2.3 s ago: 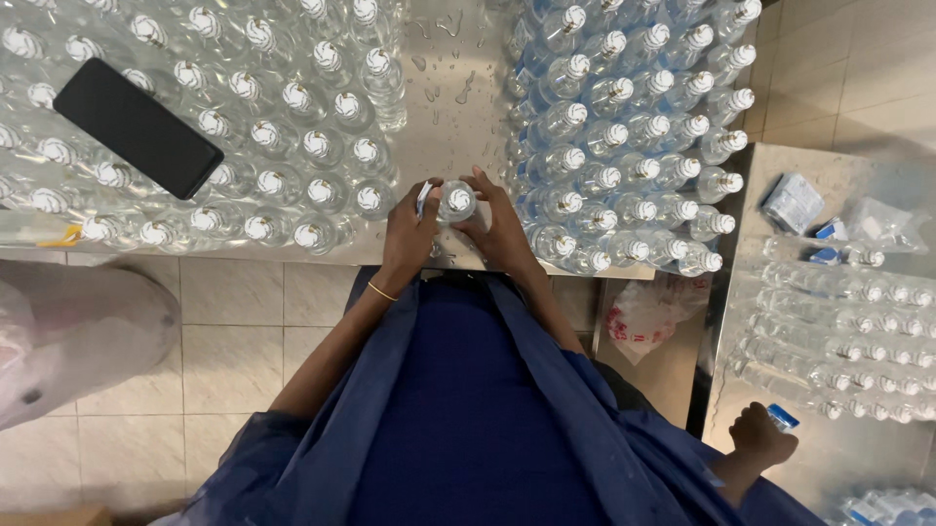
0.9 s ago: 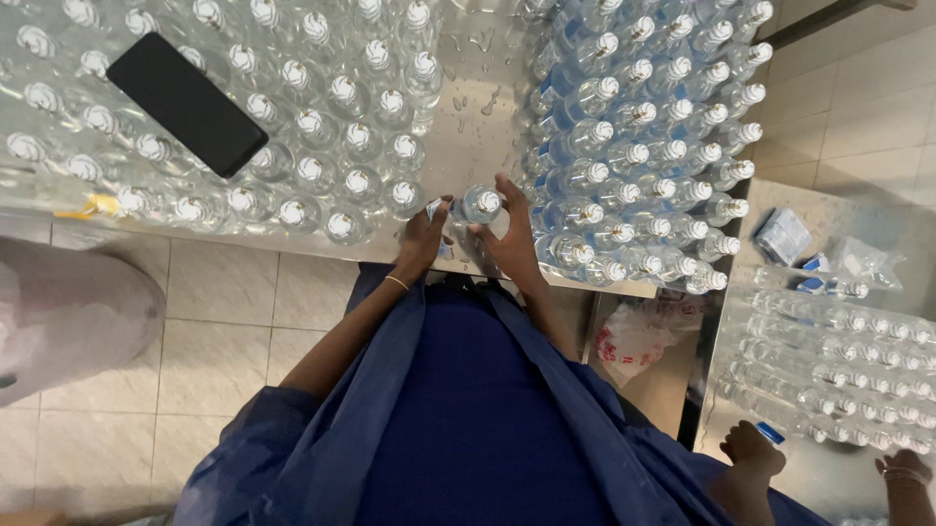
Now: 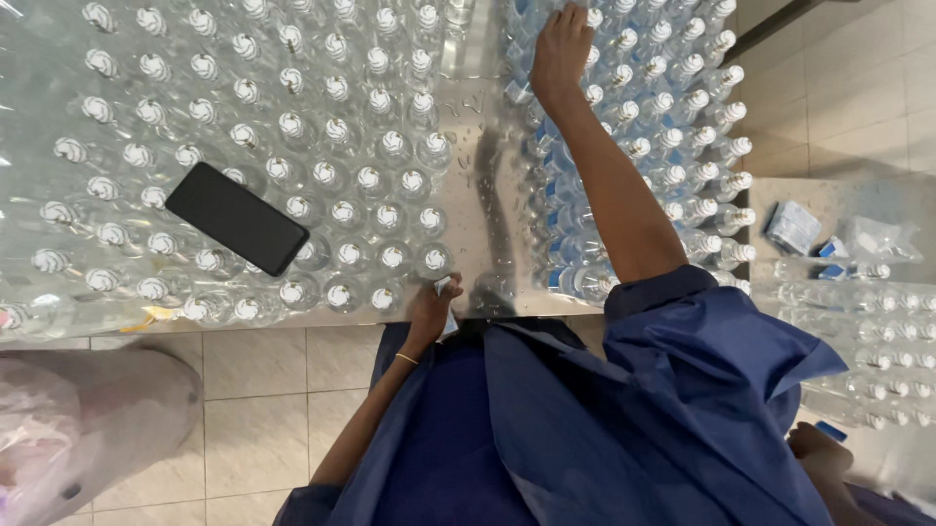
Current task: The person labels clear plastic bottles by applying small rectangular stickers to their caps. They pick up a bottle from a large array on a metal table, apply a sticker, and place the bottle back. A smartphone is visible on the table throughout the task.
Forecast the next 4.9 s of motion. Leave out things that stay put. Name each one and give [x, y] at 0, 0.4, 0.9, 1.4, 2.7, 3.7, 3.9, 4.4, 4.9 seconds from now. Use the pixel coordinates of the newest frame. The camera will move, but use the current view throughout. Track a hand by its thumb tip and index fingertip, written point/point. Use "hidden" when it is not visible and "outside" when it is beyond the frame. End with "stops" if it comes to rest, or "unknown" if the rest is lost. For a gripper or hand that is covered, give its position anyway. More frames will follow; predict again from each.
stack of blue and white labels: [443, 288] [440, 303] [463, 304] [490, 309] [499, 237] [480, 249] [479, 249] [476, 252] [471, 269]
clear plastic bottle with white cap: [563, 37] [534, 45] hidden hidden hidden hidden hidden hidden hidden
clear plastic bottle with white cap: [437, 150] [432, 149] [498, 220] [519, 253] [523, 251] [512, 254] [513, 253] [514, 255] [515, 232]
left hand: [459, 284]/[469, 285] [457, 285]/[469, 287] [477, 308]/[494, 292] [520, 321]/[512, 312] [521, 237]/[514, 237] [498, 240]/[500, 237] [495, 242]/[497, 240] [492, 245]/[495, 241] [485, 267]/[487, 267]
right hand: [546, 49]/[561, 12] [443, 195]/[435, 141] [489, 246]/[502, 202] [512, 319]/[526, 290] [542, 262]/[544, 240] [496, 275]/[522, 223] [494, 274]/[518, 225] [492, 276]/[515, 228] [514, 254]/[513, 222]

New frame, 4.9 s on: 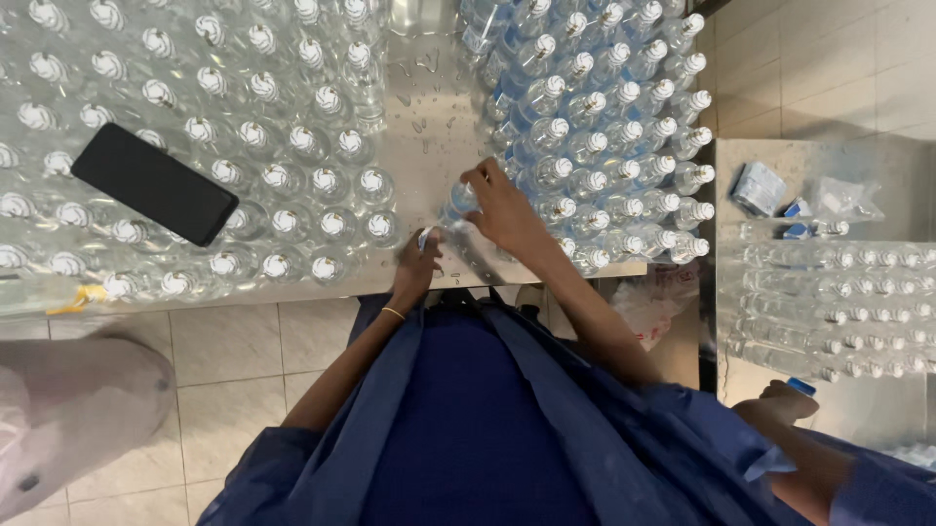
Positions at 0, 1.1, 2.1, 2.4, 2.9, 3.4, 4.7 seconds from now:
stack of blue and white labels: [426, 238] [419, 276] [453, 268] [438, 237] [443, 195] [439, 193] [414, 235]
clear plastic bottle with white cap: [465, 196] [481, 59] [481, 59] [481, 59] [481, 59] [481, 59] hidden
clear plastic bottle with white cap: [363, 64] [388, 97] [467, 204] [467, 204] [470, 203] [471, 205] [460, 209]
left hand: [439, 236]/[444, 236] [431, 275]/[442, 268] [483, 290]/[476, 278] [462, 231]/[466, 235] [468, 189]/[459, 189] [463, 191]/[453, 190] [424, 223]/[437, 227]
right hand: [467, 220]/[464, 186] [363, 126]/[375, 75] [472, 276]/[469, 266] [487, 237]/[483, 232] [489, 206]/[488, 187] [458, 228]/[494, 166] [435, 242]/[476, 191]

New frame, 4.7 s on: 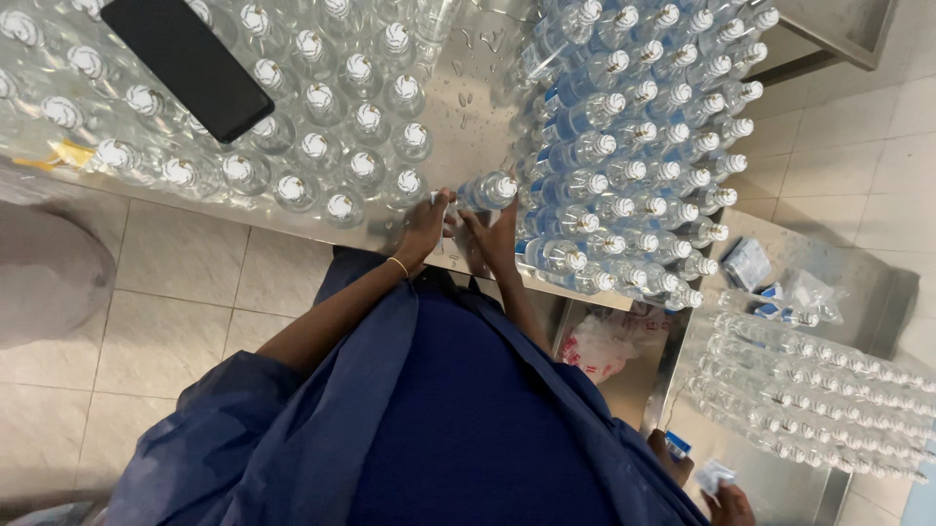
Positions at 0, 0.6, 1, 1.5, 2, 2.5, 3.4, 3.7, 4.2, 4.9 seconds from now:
stack of blue and white labels: [437, 202] [410, 241] [400, 243] [409, 245] [462, 262] [464, 243] [496, 177] [489, 178] [483, 176] [433, 234]
clear plastic bottle with white cap: [488, 191] [558, 86] [560, 75] stops
clear plastic bottle with white cap: hidden outside outside [488, 120] [513, 199] [513, 199] [513, 199] [513, 199] [512, 199] [493, 201]
left hand: [453, 193]/[462, 201] [429, 214]/[442, 223] [423, 221]/[429, 238] [428, 240]/[445, 233] [490, 276]/[479, 272] [493, 255]/[483, 264] [519, 188]/[512, 176] [514, 187]/[504, 183] [508, 183]/[497, 180] [450, 236]/[457, 229]
right hand: [458, 215]/[514, 178] [532, 81]/[599, 65] [416, 15]/outside [452, 130]/[505, 112] [483, 267]/[493, 245] [497, 257]/[504, 234] [531, 208]/[546, 191] [534, 217]/[544, 194] [490, 221]/[549, 178] [466, 214]/[521, 175]

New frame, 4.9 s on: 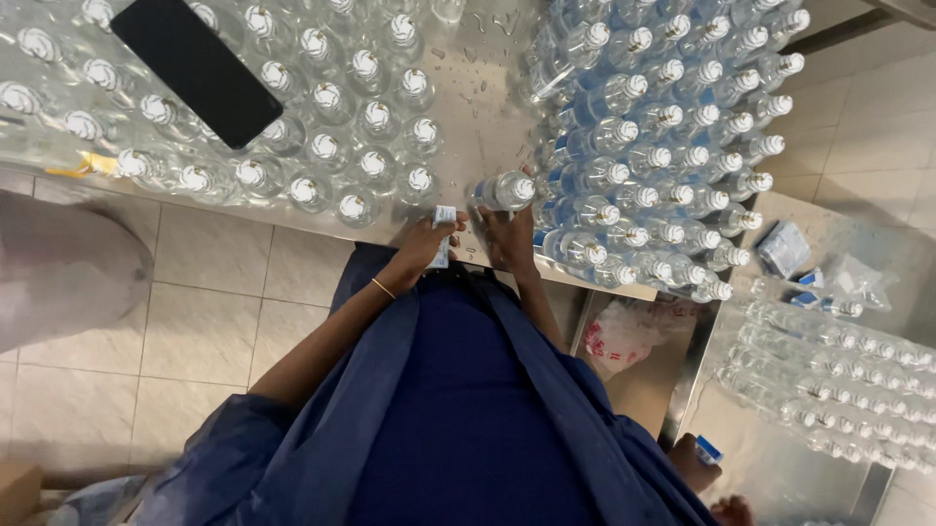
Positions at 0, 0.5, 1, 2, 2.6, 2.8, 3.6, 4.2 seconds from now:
stack of blue and white labels: [443, 228] [439, 227] [430, 229] [438, 249] [460, 238] [474, 242] [504, 174] [504, 172]
clear plastic bottle with white cap: [505, 191] [506, 193] [557, 114] [561, 104] stops
clear plastic bottle with white cap: [424, 137] [424, 137] [424, 137] [431, 143] [512, 199] stops
left hand: [461, 230]/[468, 222] [458, 228]/[457, 230] [443, 232]/[458, 230] [459, 254]/[469, 246] [494, 254]/[469, 239] [505, 268]/[487, 247] [531, 190]/[530, 170] [534, 183]/[522, 178]
right hand: [477, 206]/[533, 164] [491, 211]/[544, 173] [541, 119]/[571, 74] [417, 172]/[428, 124] [500, 237]/[521, 224] [481, 257]/[493, 243] [555, 214]/[552, 201] [526, 220]/[552, 189]

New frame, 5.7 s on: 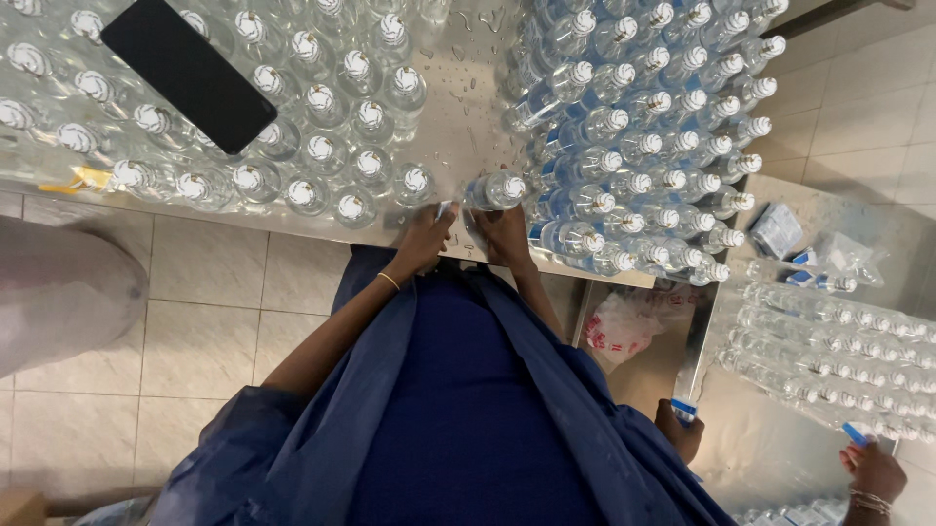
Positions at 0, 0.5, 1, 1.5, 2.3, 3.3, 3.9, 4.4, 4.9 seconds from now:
stack of blue and white labels: [443, 210] [457, 203] [461, 198] [461, 200] [454, 219] [451, 236] [460, 165] [470, 144] [461, 145]
clear plastic bottle with white cap: [496, 191] [498, 192] [500, 192] [500, 191] [541, 129] hidden hidden hidden hidden
clear plastic bottle with white cap: [414, 184] [414, 184] [414, 184] [414, 184] [414, 184] [414, 184] [414, 184] [492, 165] [493, 166]
left hand: [462, 209]/[453, 212] [475, 202]/[479, 185] [473, 204]/[475, 187] [476, 208]/[475, 187] [465, 232]/[473, 212] [482, 263]/[466, 249] [488, 175]/[494, 161] [498, 149]/[488, 145] [490, 137]/[485, 143]
right hand: [466, 213]/[494, 180] [473, 211]/[513, 180] [466, 210]/[504, 182] [471, 211]/[519, 170] [464, 184]/[511, 128] [460, 246]/[470, 222] [514, 182]/[517, 172] [506, 186]/[524, 153] [475, 191]/[532, 133]

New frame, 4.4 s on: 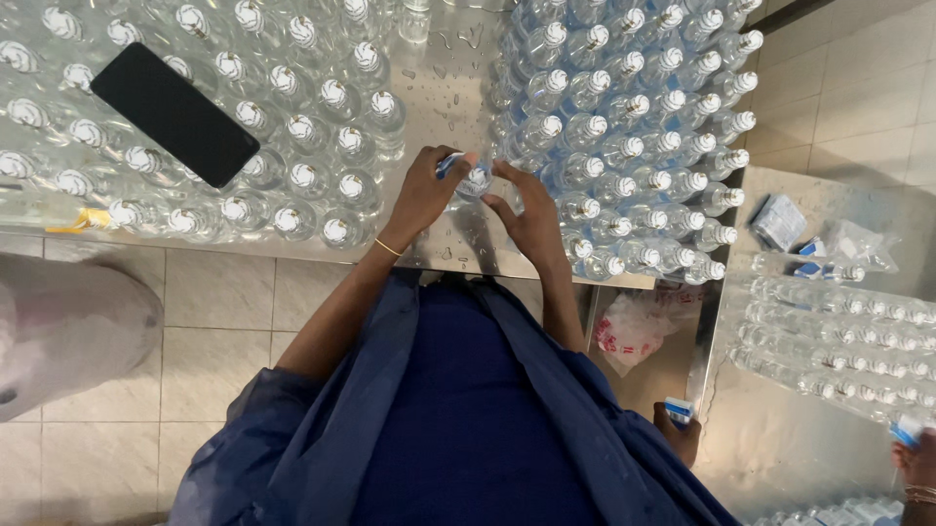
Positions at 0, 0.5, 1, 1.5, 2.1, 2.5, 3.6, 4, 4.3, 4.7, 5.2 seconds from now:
stack of blue and white labels: [448, 164] [439, 165] [422, 187] [422, 197] [417, 200] [448, 202] [409, 290] [428, 259] [436, 258] [416, 225] [432, 172]
clear plastic bottle with white cap: [472, 181] [474, 183] [471, 185] [468, 185] [466, 186] [509, 180] hidden hidden hidden hidden hidden
clear plastic bottle with white cap: [341, 231] [341, 231] [341, 231] [341, 231] [341, 231] [341, 231] [405, 231] [456, 192] stops
left hand: [474, 167]/[466, 163] [465, 156]/[464, 161] [443, 172]/[437, 177] [444, 192]/[443, 190] [432, 199]/[438, 193] [471, 203]/[474, 222] [428, 261]/[433, 250] [458, 269]/[446, 266] [467, 276]/[459, 261] [443, 238]/[449, 224] [460, 177]/[457, 174]
right hand: [484, 203]/[498, 170] [455, 209]/[506, 149] [443, 211]/[496, 149] [433, 211]/[472, 157] [442, 215]/[505, 157] [492, 203]/[529, 164] [386, 244]/[419, 209] [439, 233]/[486, 211] [442, 266]/[444, 249] [472, 238]/[473, 220] [482, 190]/[483, 180]

